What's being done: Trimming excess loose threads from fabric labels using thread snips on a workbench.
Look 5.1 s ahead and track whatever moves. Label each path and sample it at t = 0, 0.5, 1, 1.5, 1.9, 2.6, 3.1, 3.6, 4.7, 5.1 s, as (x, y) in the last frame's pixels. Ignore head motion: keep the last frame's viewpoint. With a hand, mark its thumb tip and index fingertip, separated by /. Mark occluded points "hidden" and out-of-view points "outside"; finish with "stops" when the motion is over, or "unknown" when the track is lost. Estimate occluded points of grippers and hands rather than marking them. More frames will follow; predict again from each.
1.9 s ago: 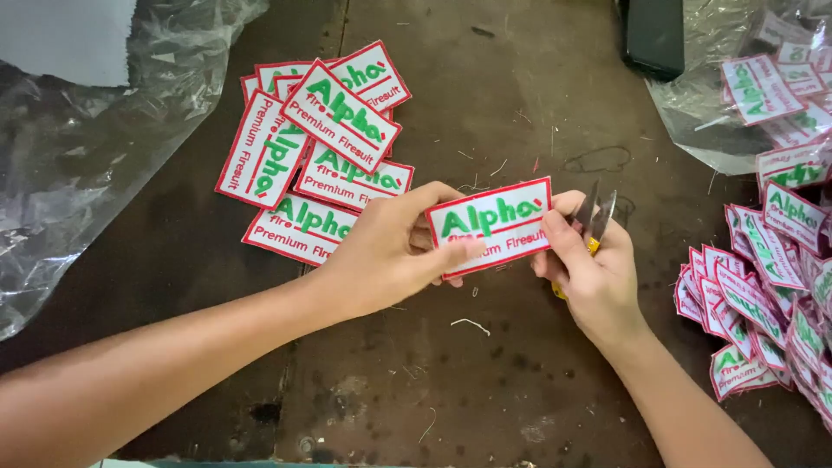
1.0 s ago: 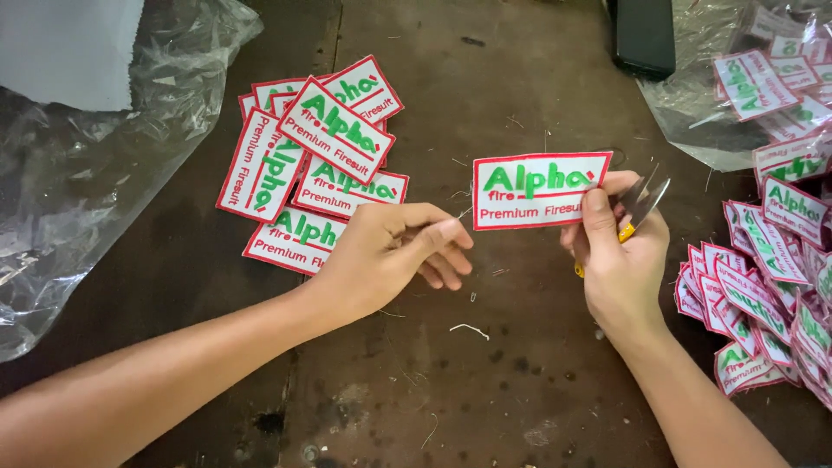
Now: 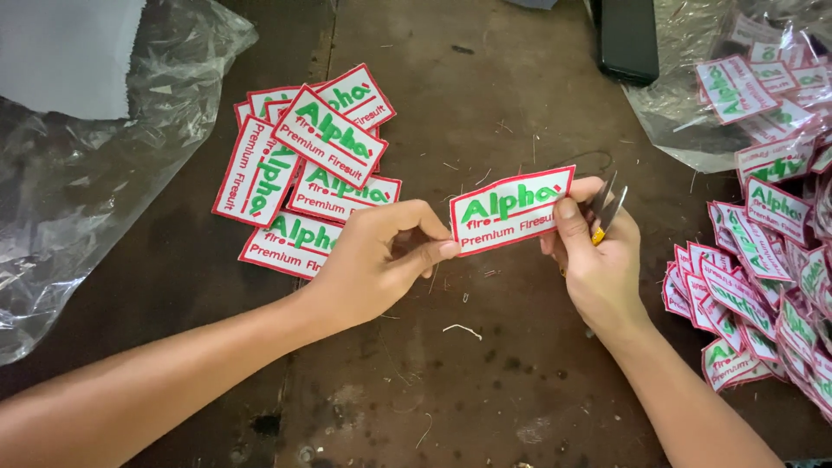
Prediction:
red-bordered Alpha fabric label: (511, 212) (510, 204) (501, 210) (492, 192) (497, 204) (522, 228) (509, 227) (474, 258) (479, 257) (482, 267)
yellow-handled thread snips: (599, 226) (599, 224) (591, 227) (537, 218) (522, 238) (472, 240) (528, 252) (511, 245) (507, 246) (498, 248)
left hand: (449, 245)/(451, 248) (449, 237)/(454, 208) (434, 210)/(441, 210) (428, 199)/(433, 205) (427, 205)/(418, 215) (443, 237)/(440, 246) (434, 214)/(422, 226) (449, 229)/(454, 229) (450, 232)/(459, 230) (455, 246)/(466, 237)
right hand: (564, 197)/(551, 196) (565, 198)/(551, 199) (556, 206)/(544, 200) (510, 224)/(551, 184) (499, 246)/(530, 224) (470, 253)/(492, 239) (509, 248)/(535, 194) (481, 266)/(516, 231) (499, 256)/(521, 247) (489, 253)/(517, 245)

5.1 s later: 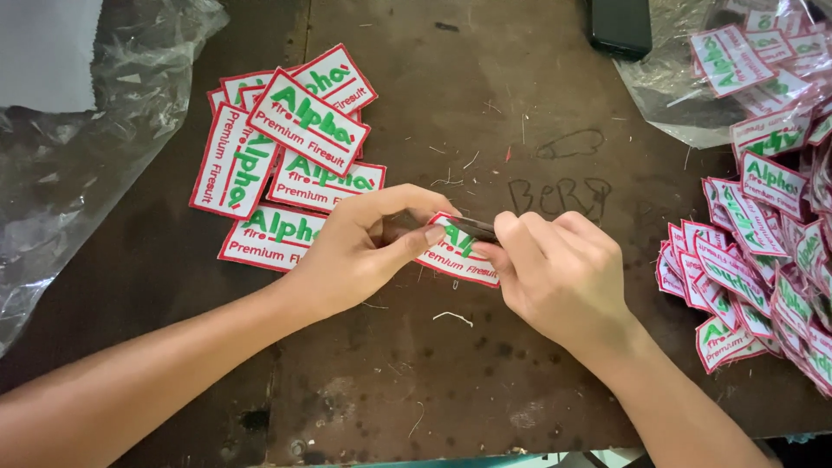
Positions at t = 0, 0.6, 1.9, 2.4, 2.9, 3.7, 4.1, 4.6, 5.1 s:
red-bordered Alpha fabric label: (468, 252) (463, 245) (463, 232) (346, 175) (332, 180) stops
red-bordered Alpha fabric label: (747, 220) (747, 220) (747, 220) (747, 220) (747, 220) (714, 138) (519, 184) (515, 191) (497, 203)
yellow-handled thread snips: (486, 233) (494, 231) (570, 180) hidden hidden (769, 156) (567, 191) (565, 201) (554, 215)
left hand: (441, 232)/(453, 222) (434, 216)/(447, 222) (421, 205)/(430, 197) (318, 130)/(337, 131) (392, 209)/(398, 204) (435, 344)/(414, 351) (434, 304)/(430, 296) (431, 299)/(425, 298) (435, 221)/(452, 209)
right hand: (478, 238)/(506, 228) (483, 246)/(510, 231) (571, 190)/(568, 184) (675, 119)/(698, 121) (725, 214)/(780, 229) (738, 132)/(752, 124) (530, 187)/(547, 180) (527, 194)/(531, 188) (518, 207)/(519, 196)

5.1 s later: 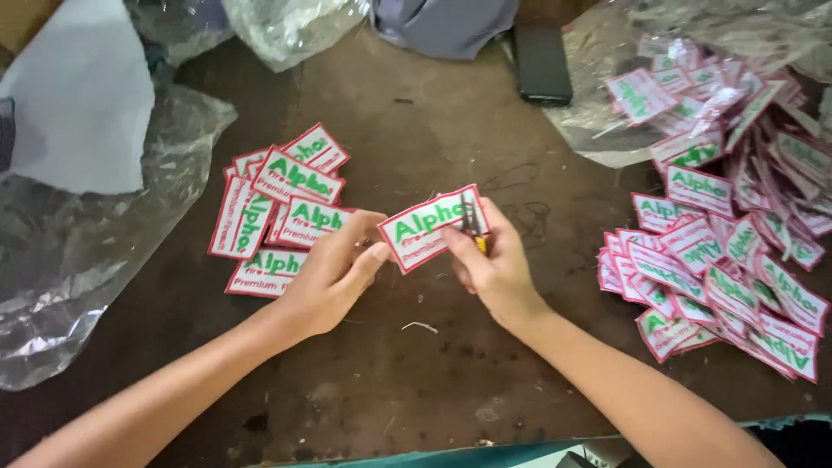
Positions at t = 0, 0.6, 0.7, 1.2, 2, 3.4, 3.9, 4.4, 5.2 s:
red-bordered Alpha fabric label: (433, 227) (439, 219) (433, 219) (417, 196) (424, 212) (425, 205) (425, 201) (425, 196) (409, 180)
yellow-handled thread snips: (474, 231) (503, 203) (470, 206) (462, 204) (456, 207) hidden hidden hidden (440, 185)
left hand: (381, 245)/(396, 235) (398, 206)/(418, 209) (394, 202)/(415, 206) (384, 192)/(399, 194) (390, 206)/(411, 202) (389, 198)/(406, 199) (386, 199)/(397, 196) (393, 194)/(405, 188) (385, 196)/(388, 182)
right hand: (445, 227)/(446, 219) (476, 202)/(506, 165) (458, 215)/(474, 184) (447, 213)/(467, 195) (452, 214)/(459, 217) unknown

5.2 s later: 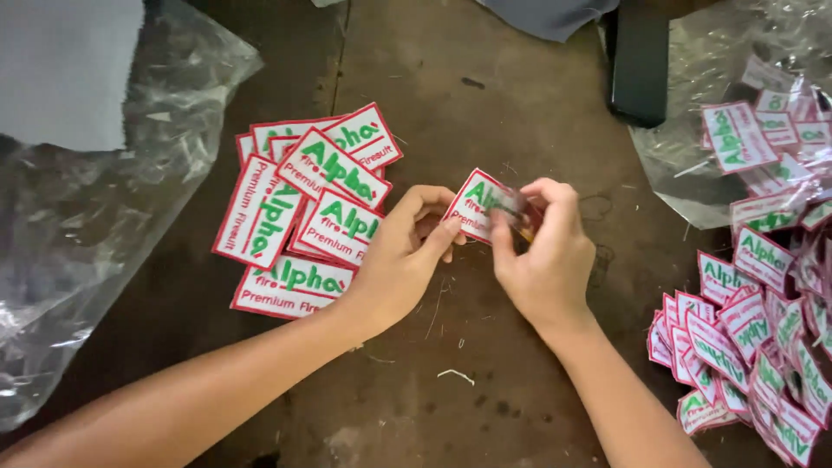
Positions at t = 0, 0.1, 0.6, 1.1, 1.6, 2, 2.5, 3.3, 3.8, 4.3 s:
red-bordered Alpha fabric label: (486, 208) (481, 204) (477, 214) (487, 211) (494, 215) (493, 212) (495, 201) (496, 208) (494, 202) (489, 188)
yellow-handled thread snips: (517, 216) (508, 215) (491, 221) (489, 217) (487, 221) (490, 222) (489, 222) (497, 219) (483, 228) (527, 214)
left hand: (454, 223)/(459, 202) (451, 216)/(461, 201) (443, 217)/(461, 200) (453, 217)/(467, 201) (457, 223)/(471, 204) (456, 219)/(462, 206) (446, 215)/(461, 207) (452, 217)/(458, 221) (454, 215)/(462, 221) (439, 209)/(445, 208)
right hand: (494, 213)/(528, 190) (489, 218)/(523, 193) (480, 231)/(499, 214) (495, 217)/(505, 223) (496, 219)/(505, 235) (495, 222)/(506, 233) (489, 225)/(504, 229) (491, 234)/(504, 228) (481, 240)/(494, 236) (511, 225)/(523, 219)

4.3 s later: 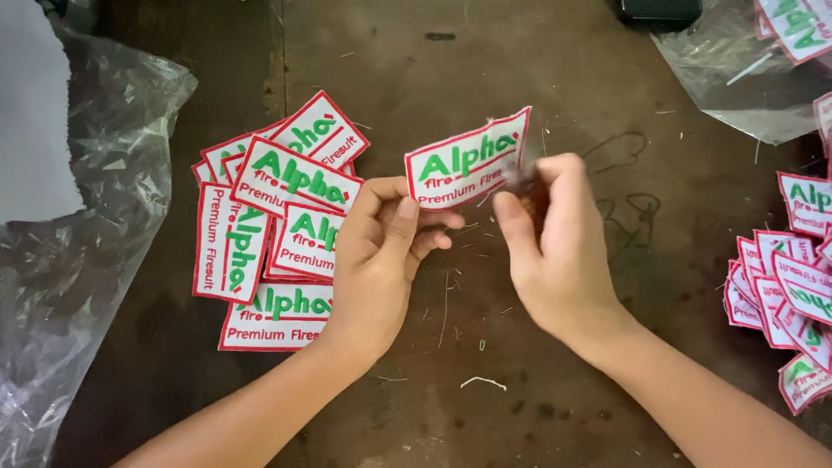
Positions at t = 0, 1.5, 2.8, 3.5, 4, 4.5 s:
red-bordered Alpha fabric label: (468, 162) (437, 167) (415, 172) (421, 180) (417, 183) (433, 176)
yellow-handled thread snips: (524, 183) (489, 212) (516, 189) (511, 191) (512, 187) (548, 189)
left hand: (412, 202)/(421, 199) (435, 197)/(452, 202) (414, 200)/(412, 174) (427, 215)/(430, 186) (425, 217)/(402, 253) (435, 212)/(439, 206)
right hand: (506, 201)/(522, 190) (475, 222)/(489, 210) (503, 196)/(513, 174) (513, 206)/(511, 188) (517, 205)/(515, 191) (523, 196)/(520, 188)

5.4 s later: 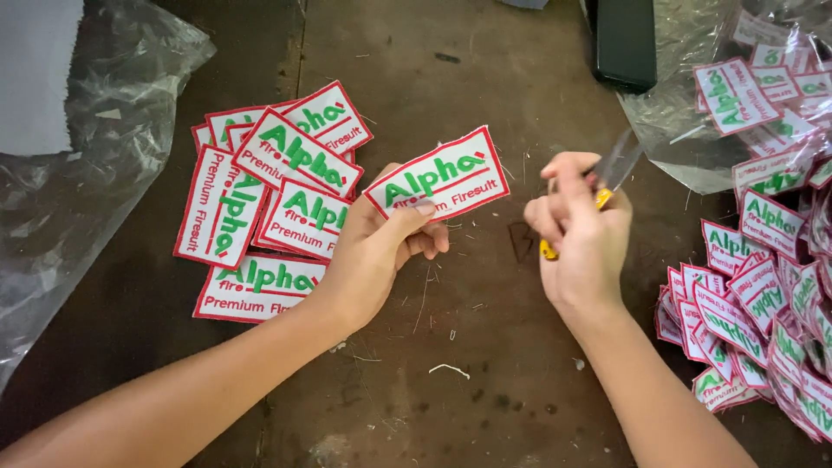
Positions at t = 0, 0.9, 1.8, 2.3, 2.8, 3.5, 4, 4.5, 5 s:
red-bordered Alpha fabric label: (437, 178) (443, 180) (450, 184) (464, 185) (470, 170) (478, 161) (477, 157) (479, 158) (480, 164)
yellow-handled thread snips: (599, 195) (542, 221) (543, 183) (492, 205) (514, 196) (483, 214) stops
left hand: (431, 208)/(426, 207) (435, 208)/(442, 213) (441, 209)/(456, 210) (426, 194)/(453, 196) (425, 197)/(447, 192) (443, 202)/(458, 179) (445, 204)/(458, 177) (445, 207)/(457, 176) (444, 211)/(458, 187)
right hand: (563, 162)/(551, 184) (548, 170)/(513, 195) (536, 194)/(541, 202) (484, 219)/(501, 198) (500, 208)/(518, 191) (471, 230)/(489, 219) (471, 230)/(488, 216) (475, 229)/(491, 213) (480, 230)/(496, 211)

